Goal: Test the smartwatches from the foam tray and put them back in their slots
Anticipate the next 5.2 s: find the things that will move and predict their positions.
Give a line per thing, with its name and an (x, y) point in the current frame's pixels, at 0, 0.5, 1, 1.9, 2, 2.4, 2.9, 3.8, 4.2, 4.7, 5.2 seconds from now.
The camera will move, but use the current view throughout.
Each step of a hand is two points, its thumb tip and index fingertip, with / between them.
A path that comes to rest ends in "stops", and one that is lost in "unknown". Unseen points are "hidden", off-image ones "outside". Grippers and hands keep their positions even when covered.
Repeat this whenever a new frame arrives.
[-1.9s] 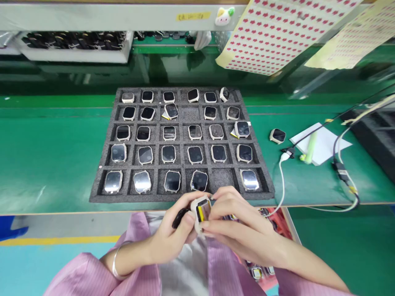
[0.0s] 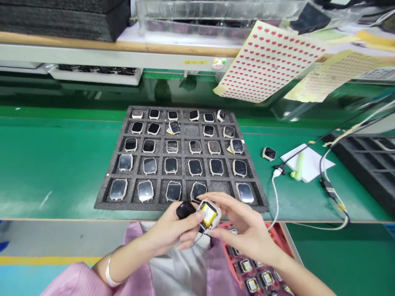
silver smartwatch: (209, 215) (220, 204) (196, 202) (198, 198) (200, 198) (200, 198) (203, 201) (233, 193) stops
black charging dock with white cable: (185, 210) (186, 206) (187, 203) hidden hidden hidden hidden (222, 198) (220, 193) (210, 188) (207, 195)
silver smartwatch: (245, 192) (245, 192) (245, 192) (245, 192) (245, 192) (245, 192) (245, 192) (248, 195) (246, 198) (237, 192) (238, 198)
left hand: (205, 212)/(205, 220) (194, 201)/(200, 197) (191, 187)/(205, 197) (204, 201)/(203, 205) (205, 199)/(204, 203) (206, 200)/(203, 206) (207, 202)/(204, 205) (231, 206)/(228, 200) (230, 204)/(228, 198) (226, 206)/(222, 191) (225, 203)/(220, 198)
right hand: (210, 230)/(205, 198) (221, 221)/(223, 186) (193, 218)/(191, 192) (199, 208)/(195, 186) (198, 209)/(196, 185) (199, 209)/(196, 186) (202, 213)/(198, 187) (249, 202)/(240, 189) (244, 207)/(243, 187) (237, 199)/(233, 182) (249, 200)/(231, 189)

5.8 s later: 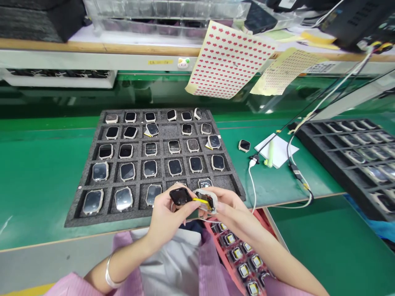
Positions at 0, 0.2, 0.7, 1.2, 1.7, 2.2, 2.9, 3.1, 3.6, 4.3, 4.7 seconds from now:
black charging dock with white cable: (180, 197) (180, 199) (175, 201) (178, 198) (178, 183) hidden hidden hidden hidden hidden hidden
silver smartwatch: (206, 201) (205, 208) (203, 213) (201, 225) (209, 190) (191, 199) (190, 196) (190, 195) (192, 194) (189, 193) (189, 198)
left hand: (200, 199)/(194, 199) (200, 201)/(195, 201) (199, 207)/(190, 201) (202, 224)/(189, 200) (199, 206)/(185, 190) (202, 222)/(202, 199) (200, 201)/(197, 202) (200, 201)/(196, 201) (198, 199)/(193, 203) (192, 188)/(191, 195) (194, 192)/(190, 206)
right hand: (215, 204)/(203, 190) (215, 211)/(196, 199) (213, 227)/(195, 200) (218, 251)/(192, 208) (223, 191)/(201, 184) (195, 204)/(187, 189) (190, 205)/(187, 187) (189, 204)/(187, 186) (189, 211)/(188, 186) (190, 198)/(184, 185) (190, 202)/(184, 187)

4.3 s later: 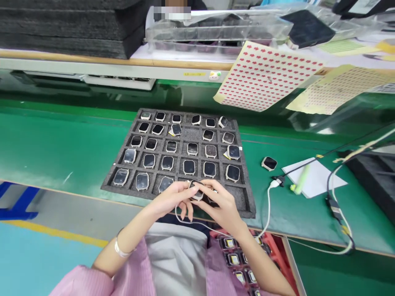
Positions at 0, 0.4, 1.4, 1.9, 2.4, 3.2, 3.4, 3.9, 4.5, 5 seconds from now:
black charging dock with white cable: hidden hidden hidden hidden hidden (212, 202) (217, 209) (253, 202) (275, 150) (255, 142)
silver smartwatch: (196, 191) (197, 192) (194, 193) (196, 191) (196, 191) (224, 199) (230, 197) (241, 177) stops
silver smartwatch: (121, 177) (121, 177) (121, 177) (121, 177) (121, 177) (121, 177) (121, 177) (121, 177) (121, 177) (136, 177)
silver smartwatch: (142, 181) (142, 181) (142, 181) (142, 181) (142, 181) (142, 181) (142, 181) (142, 181) (142, 181) (157, 179)
left hand: (200, 187)/(199, 195) (201, 191)/(196, 203) (200, 198)/(197, 201) (201, 195)/(198, 197) (201, 195)/(199, 198) (209, 205)/(217, 204) (207, 207)/(218, 209) (218, 225)/(230, 203) (168, 199)/(166, 201) (141, 178)/(140, 174)
right hand: (197, 197)/(194, 184) (196, 200)/(193, 185) (195, 202)/(194, 184) (196, 201)/(195, 180) (197, 202)/(196, 180) (220, 206)/(224, 191) (227, 202)/(230, 188) (228, 247)/(226, 202) (272, 152)/(273, 152) (161, 177)/(158, 175)

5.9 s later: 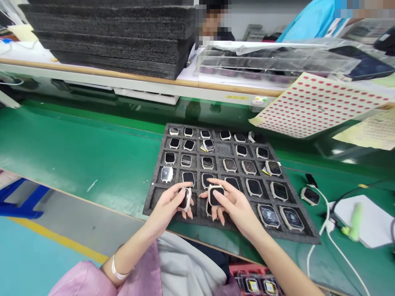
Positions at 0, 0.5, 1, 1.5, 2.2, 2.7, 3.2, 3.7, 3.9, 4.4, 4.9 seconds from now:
silver smartwatch: (184, 198) (188, 200) (191, 201) (190, 200) (190, 203) (190, 204) (190, 204) (189, 204) (189, 203) (189, 202) (188, 199)
silver smartwatch: (216, 196) (218, 198) (216, 201) (217, 204) (216, 203) (216, 204) (216, 204) (215, 204) (216, 204) (216, 204) (217, 201)
left hand: (188, 188)/(192, 183) (200, 203)/(197, 190) (201, 204)/(199, 188) (202, 204)/(199, 188) (199, 207)/(199, 192) (199, 208)/(200, 193) (198, 208)/(200, 194) (198, 207)/(199, 193) (197, 206)/(198, 192) (199, 205)/(198, 191) (190, 202)/(194, 184)
right hand: (212, 190)/(208, 182) (222, 198)/(211, 186) (220, 201)/(209, 186) (223, 203)/(210, 189) (220, 203)/(210, 188) (219, 205)/(210, 193) (220, 205)/(211, 192) (219, 205)/(209, 191) (219, 205)/(210, 191) (220, 205)/(210, 191) (217, 204)/(211, 187)

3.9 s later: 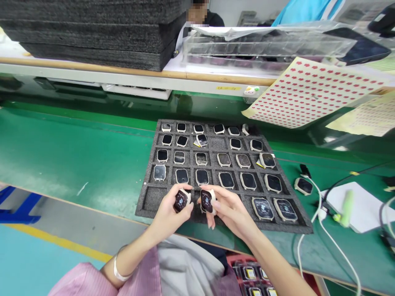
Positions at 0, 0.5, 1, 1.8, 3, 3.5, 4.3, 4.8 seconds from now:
left hand: (190, 203)/(191, 188) (192, 202)/(190, 188) (183, 200)/(186, 181) (190, 205)/(187, 186) (187, 206)/(189, 193) stops
right hand: (211, 201)/(202, 187) (211, 201)/(202, 188) (209, 200)/(204, 183) (209, 201)/(202, 182) (206, 207)/(198, 189) stops

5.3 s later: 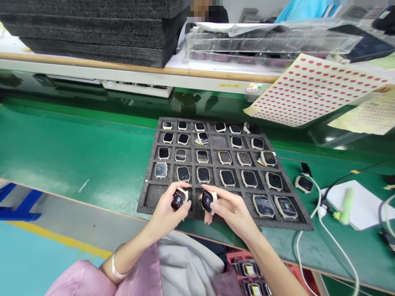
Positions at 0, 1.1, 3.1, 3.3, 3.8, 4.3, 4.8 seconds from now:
silver smartwatch: (179, 199) (184, 198) hidden hidden hidden hidden (152, 201)
silver smartwatch: (209, 201) (211, 199) hidden hidden hidden hidden (177, 206)
silver smartwatch: hidden hidden hidden hidden hidden (252, 229) (242, 212)
right hand: (211, 205)/(201, 185) (208, 197)/(204, 179) (213, 226)/(218, 225) (215, 219)/(216, 218) unknown

